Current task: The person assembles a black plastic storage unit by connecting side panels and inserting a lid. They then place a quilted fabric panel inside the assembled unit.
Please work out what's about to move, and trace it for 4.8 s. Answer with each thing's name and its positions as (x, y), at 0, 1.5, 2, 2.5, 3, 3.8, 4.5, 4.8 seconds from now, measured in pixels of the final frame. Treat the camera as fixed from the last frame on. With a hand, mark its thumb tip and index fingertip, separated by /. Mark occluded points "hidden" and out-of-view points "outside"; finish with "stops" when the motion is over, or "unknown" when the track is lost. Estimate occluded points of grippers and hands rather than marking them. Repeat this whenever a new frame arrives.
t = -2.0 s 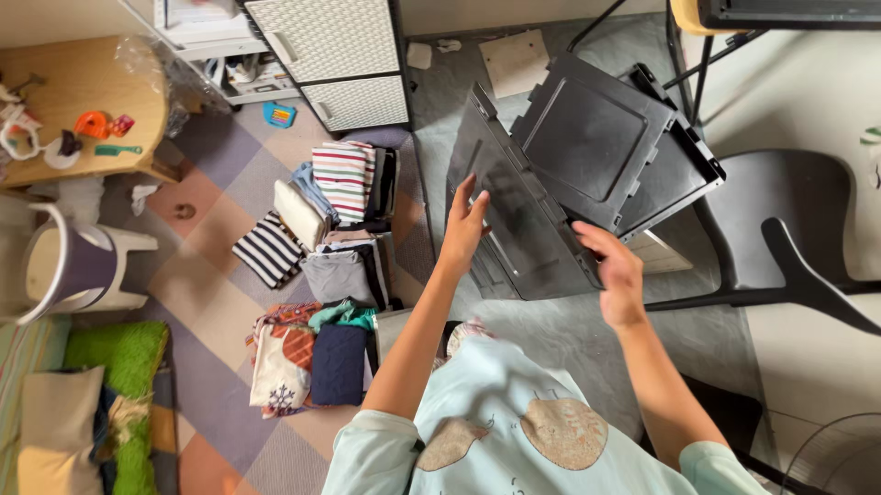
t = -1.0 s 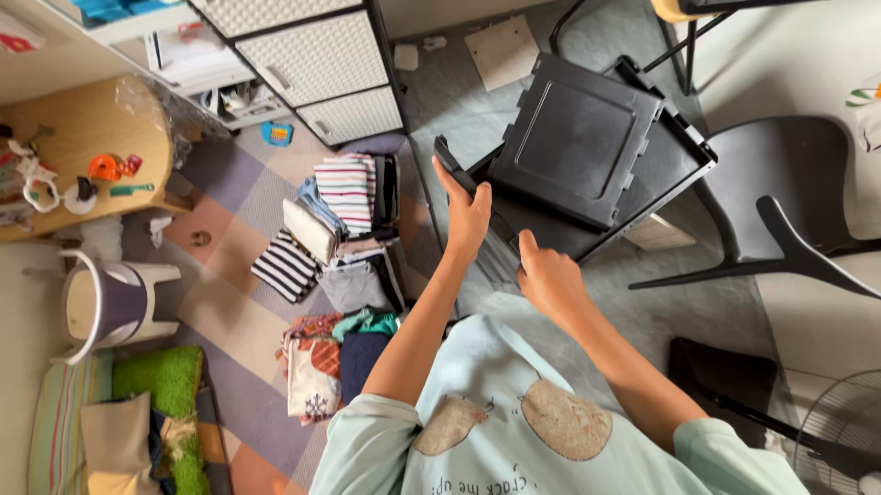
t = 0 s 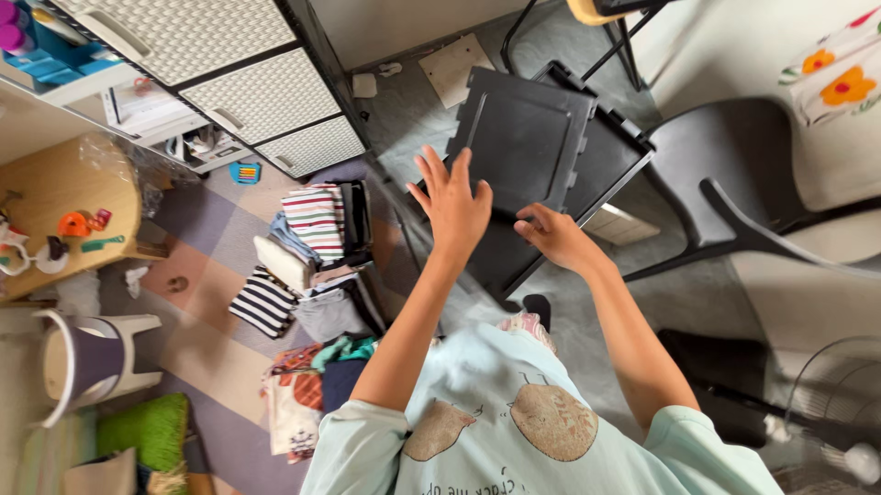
black square side panel: (468, 241) (394, 214) (368, 203) (371, 213) stops
black square side panel: (523, 144) (523, 144) (523, 144) (511, 129) (536, 151) (597, 125) (632, 101) (647, 95)
black plastic storage unit: (564, 193) (512, 184) (499, 204) (482, 202) stops
left hand: (482, 182)/(464, 147) (531, 251)/(528, 203) (504, 271)/(504, 223) (496, 217)/(466, 209) (444, 209)/(433, 201) (577, 182)/(563, 166) (625, 165)/(605, 154) (650, 155)/(623, 144)
right hand: (518, 226)/(522, 218) (586, 212)/(592, 196) (567, 244)/(572, 230) (542, 184)/(534, 186) (586, 191)/(570, 188) (609, 170)/(600, 161) (621, 173)/(603, 164) (621, 176)/(605, 166)

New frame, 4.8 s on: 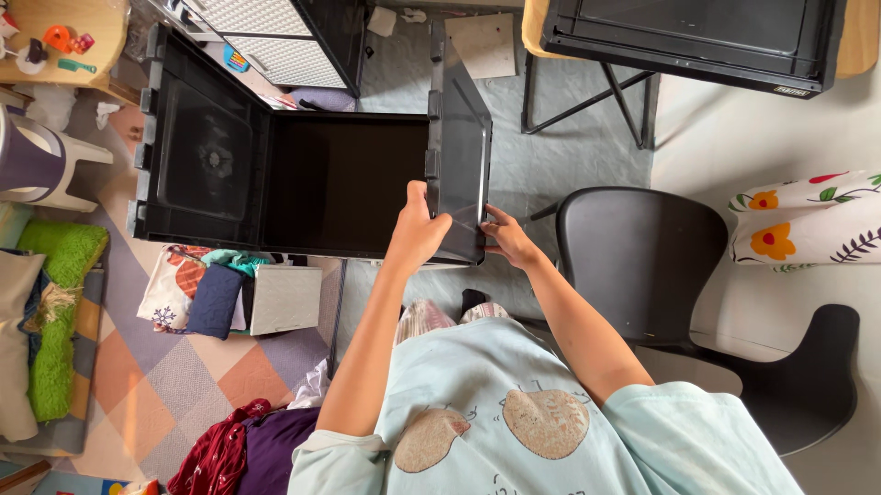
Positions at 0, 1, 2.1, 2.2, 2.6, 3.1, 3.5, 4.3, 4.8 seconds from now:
black square side panel: (461, 154) (477, 144) (476, 114) (475, 111) (480, 100) (479, 102) (481, 113) (492, 113) (474, 111)
left hand: (443, 217)/(429, 194) (473, 213)/(453, 182) (486, 170)/(468, 126) (486, 172)/(469, 127) (497, 168)/(481, 123) (497, 149)/(478, 120) (489, 149)/(474, 127) (498, 114)/(476, 81) (544, 24)/outside
right hand: (483, 223)/(485, 207) (489, 234)/(488, 217) (469, 90)/(491, 25) (473, 90)/(484, 18) (486, 92)/(496, 20) (479, 54)/(492, 25) (491, 46)/(493, 38) (513, 85)/(508, 82) (586, 78)/(579, 76)

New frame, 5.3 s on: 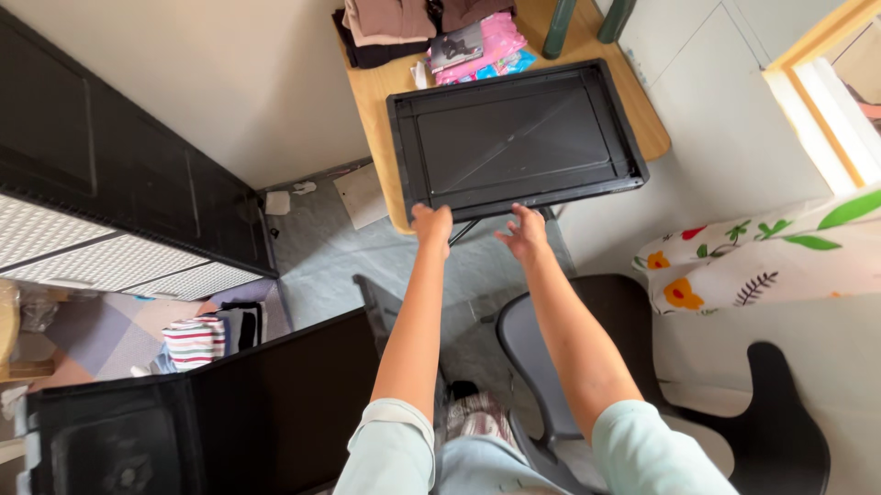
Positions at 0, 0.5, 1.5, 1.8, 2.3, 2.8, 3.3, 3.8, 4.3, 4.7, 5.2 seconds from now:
black rectangular tray lid: (513, 140) (513, 141) (512, 147) (512, 150) (516, 146) (453, 247) outside outside outside (168, 475) (167, 474)
large black rectangular panel: (512, 138) (509, 137) (511, 141) (506, 145) (513, 143) (444, 244) outside outside outside (156, 478) (156, 477)
left hand: (445, 213)/(420, 205) (424, 217)/(405, 225) (425, 218)/(426, 224) (422, 223)/(422, 228) (419, 215)/(420, 217) (325, 343)/(325, 336) outside outside outside outside outside
right hand: (517, 206)/(521, 202) (521, 199)/(524, 201) (539, 203)/(546, 197) (537, 201)/(559, 198) (548, 203)/(565, 202) (501, 314)/(522, 311) outside outside outside outside/(270, 491) outside/(269, 491)

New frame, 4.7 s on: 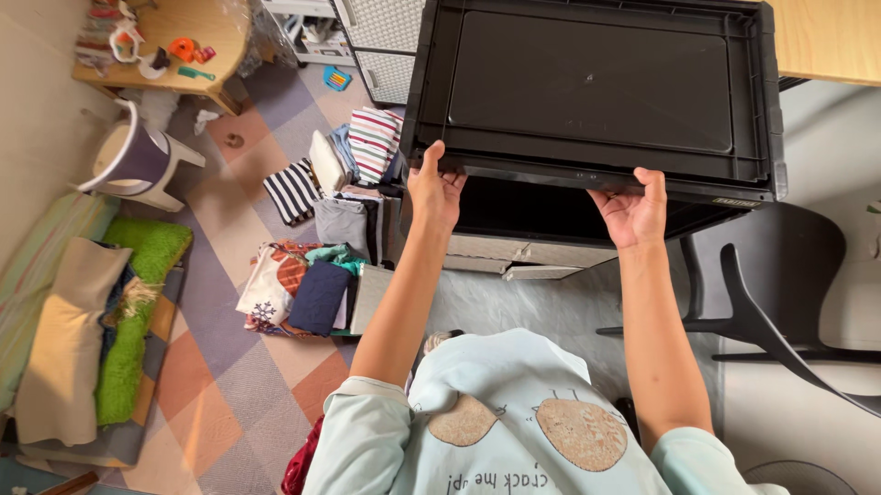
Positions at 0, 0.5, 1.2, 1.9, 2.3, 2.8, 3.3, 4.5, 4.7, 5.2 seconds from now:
black rectangular tray lid: (592, 85) (589, 86) (582, 100) (698, 56) (784, 17) outside outside (831, 4) (821, 11) outside
large black rectangular panel: (589, 78) (586, 80) (580, 92) (693, 43) (790, 5) outside outside (828, 4) (816, 11) outside
left hand: (439, 145)/(433, 143) (434, 156)/(435, 161) (447, 159)/(449, 164) (550, 128)/(551, 134) (656, 80)/(649, 93) (750, 8)/(738, 25) outside (753, 67)/(752, 70) (744, 75)/(743, 73) (779, 39)/(784, 21)
right hand: (642, 170)/(620, 161) (636, 173)/(613, 163) (640, 176)/(627, 175) (798, 145)/(732, 171) outside/(880, 75) (861, 59)/outside (880, 30)/outside (833, 76)/(823, 73) (820, 80)/(814, 81) outside

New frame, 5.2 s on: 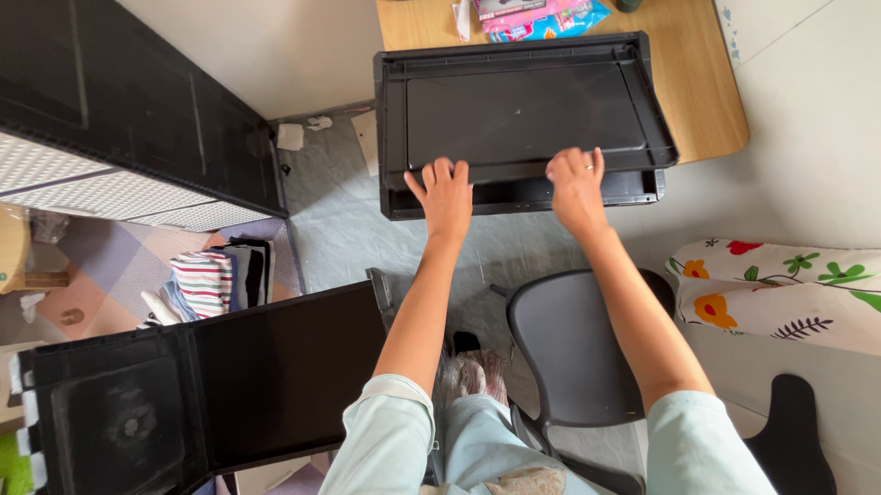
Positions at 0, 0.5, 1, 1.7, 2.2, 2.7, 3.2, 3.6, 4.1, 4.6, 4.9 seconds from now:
black square side panel: (117, 419) (117, 419) (117, 419) (117, 419) (117, 419) (117, 419) (117, 419) (153, 412) (148, 399) (147, 413) (138, 416)
large black rectangular panel: (520, 113) (529, 138) (408, 158) (156, 309) (191, 329) (188, 281) (158, 312) (167, 317) (148, 305) (194, 315) (199, 308)
left hand: (467, 189)/(461, 174) (458, 160)/(447, 146) (206, 245)/(85, 239) (31, 376)/outside (112, 412)/(77, 424) (229, 438)/(206, 429) (149, 420)/(128, 406) (36, 357)/outside (64, 295)/(49, 299) (106, 323)/(82, 292) (106, 326)/(93, 297)
right hand: (551, 175)/(549, 173) (572, 152)/(577, 150) (464, 161)/(476, 160) (227, 294)/(224, 293) (253, 244)/(253, 188) (267, 237)/(255, 197) (206, 299)/(181, 280) (200, 293)/(194, 274) (154, 288)/(146, 265) (183, 289)/(182, 274) (189, 285)/(183, 275)

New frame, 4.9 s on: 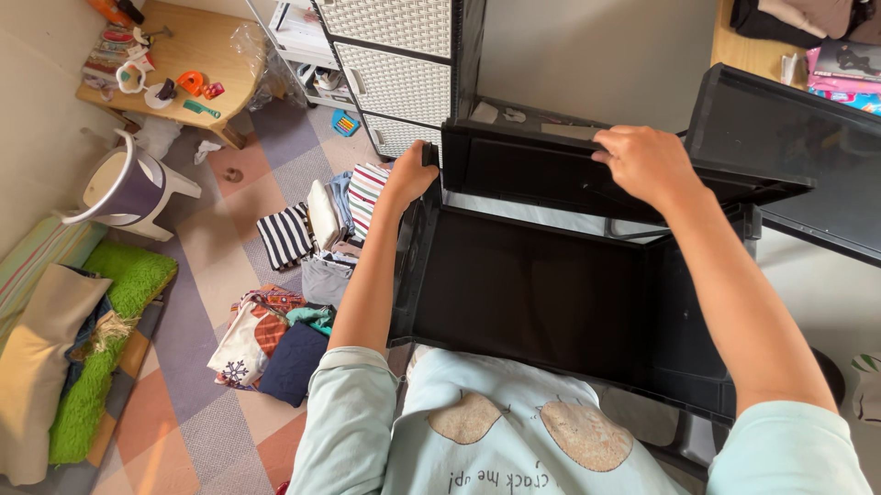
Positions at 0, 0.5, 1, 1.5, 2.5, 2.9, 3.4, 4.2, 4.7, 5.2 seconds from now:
black square side panel: (414, 254) (413, 257) (450, 202) stops
black square side panel: (688, 323) (688, 323) (688, 323) (688, 323) (709, 313) (717, 318) stops
large black rectangular panel: (589, 176) (583, 187) (581, 196) (571, 211) (590, 198) (592, 203) (590, 204) (588, 206) (593, 203) (585, 203)
left hand: (433, 171)/(428, 146) (433, 170)/(425, 143) (464, 166)/(474, 137) (523, 171)/(533, 169) (565, 174)/(557, 173) (560, 173)/(557, 172) (570, 175)/(573, 176) (571, 176)/(570, 178) (577, 172)/(569, 172) (571, 175)/(563, 175)
right hand: (607, 153)/(600, 144) (589, 163)/(592, 160) (574, 171)/(580, 173) (623, 202)/(637, 169) (749, 235)/(742, 198) (721, 216)/(735, 183) (726, 223)/(712, 215) (726, 224)/(712, 219) (731, 220)/(721, 216) (723, 220)/(709, 214)

